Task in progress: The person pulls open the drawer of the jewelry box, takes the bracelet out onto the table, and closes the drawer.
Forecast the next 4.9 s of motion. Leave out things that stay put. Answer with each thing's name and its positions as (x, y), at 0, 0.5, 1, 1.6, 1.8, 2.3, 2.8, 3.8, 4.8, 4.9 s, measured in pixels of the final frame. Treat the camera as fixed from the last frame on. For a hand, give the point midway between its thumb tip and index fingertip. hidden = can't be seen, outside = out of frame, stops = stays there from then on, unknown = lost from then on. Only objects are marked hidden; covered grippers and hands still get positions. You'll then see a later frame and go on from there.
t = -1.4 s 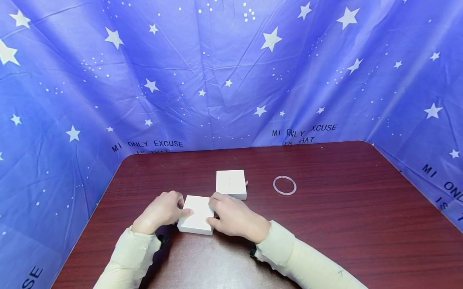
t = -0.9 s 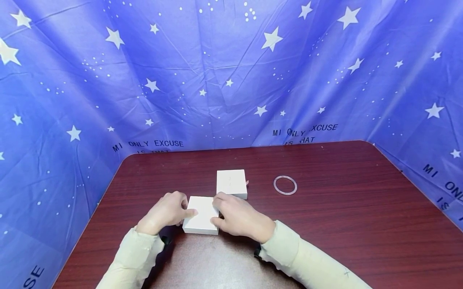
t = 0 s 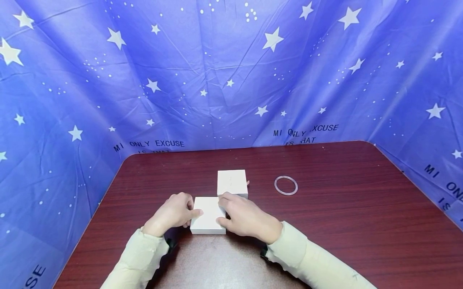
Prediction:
white jewelry box with sliding drawer: (208, 214) (212, 214) (215, 214) (217, 215) (219, 215) (222, 215) (225, 214) (230, 215) stops
left hand: (202, 215) (205, 215) (207, 215) (209, 215) (211, 216) (214, 215) (217, 215) (222, 215) stops
right hand: (224, 214) (226, 213) (228, 212) (231, 214) (231, 213) (235, 212) (238, 212) (243, 212) (247, 212) (248, 212)

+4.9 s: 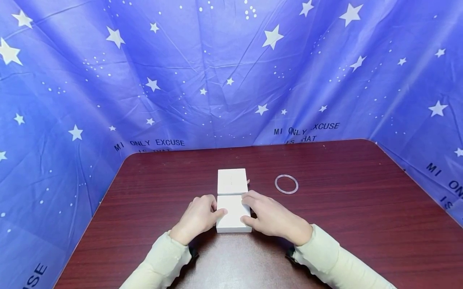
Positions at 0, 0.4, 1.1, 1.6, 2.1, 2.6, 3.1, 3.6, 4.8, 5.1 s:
right hand: (248, 211) (250, 205) (256, 206) (259, 206) (258, 210) (259, 214) (260, 215) (260, 214) stops

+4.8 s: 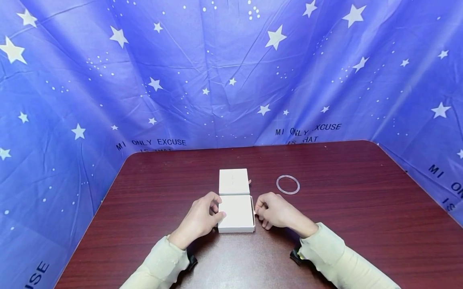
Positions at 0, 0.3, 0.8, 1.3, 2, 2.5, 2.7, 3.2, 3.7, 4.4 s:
right hand: (265, 213) (265, 213) (268, 214) (270, 214) (272, 214) (275, 213) (277, 213) (279, 214) (283, 213) (286, 214)

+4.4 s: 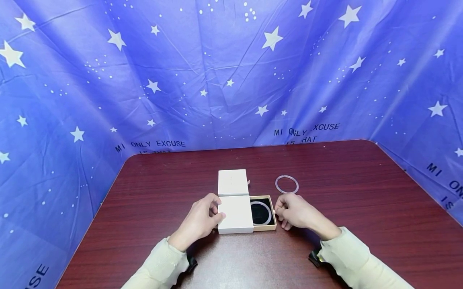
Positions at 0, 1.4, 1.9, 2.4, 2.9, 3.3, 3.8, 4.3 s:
right hand: (285, 214) (290, 213) (291, 213) (291, 214) (290, 208) (286, 201) (279, 199) (272, 206)

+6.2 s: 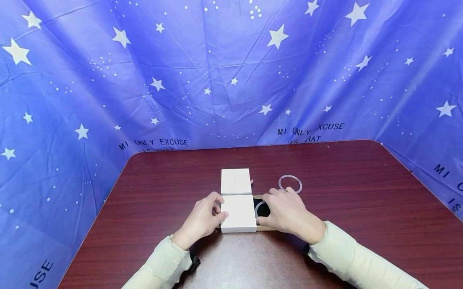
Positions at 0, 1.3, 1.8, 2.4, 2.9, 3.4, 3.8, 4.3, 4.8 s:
pale translucent bangle bracelet: (268, 213) (268, 212) (267, 211) (270, 207) (272, 207) (274, 205) (278, 205) (284, 204) (287, 204)
right hand: (268, 214) (264, 215) (267, 213) (271, 210) (271, 205) (273, 203) (277, 202) (282, 201) (287, 203)

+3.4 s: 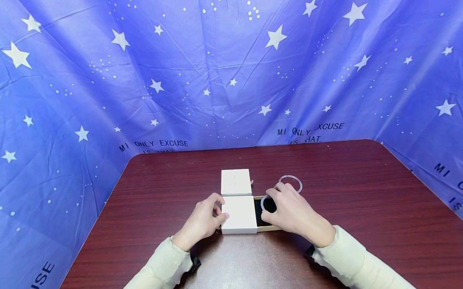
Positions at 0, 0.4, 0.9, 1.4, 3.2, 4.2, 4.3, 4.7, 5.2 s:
pale translucent bangle bracelet: (274, 206) (278, 205) (283, 204) (287, 204) (301, 206) stops
right hand: (273, 203) (276, 202) (282, 202) (286, 203) (300, 209) stops

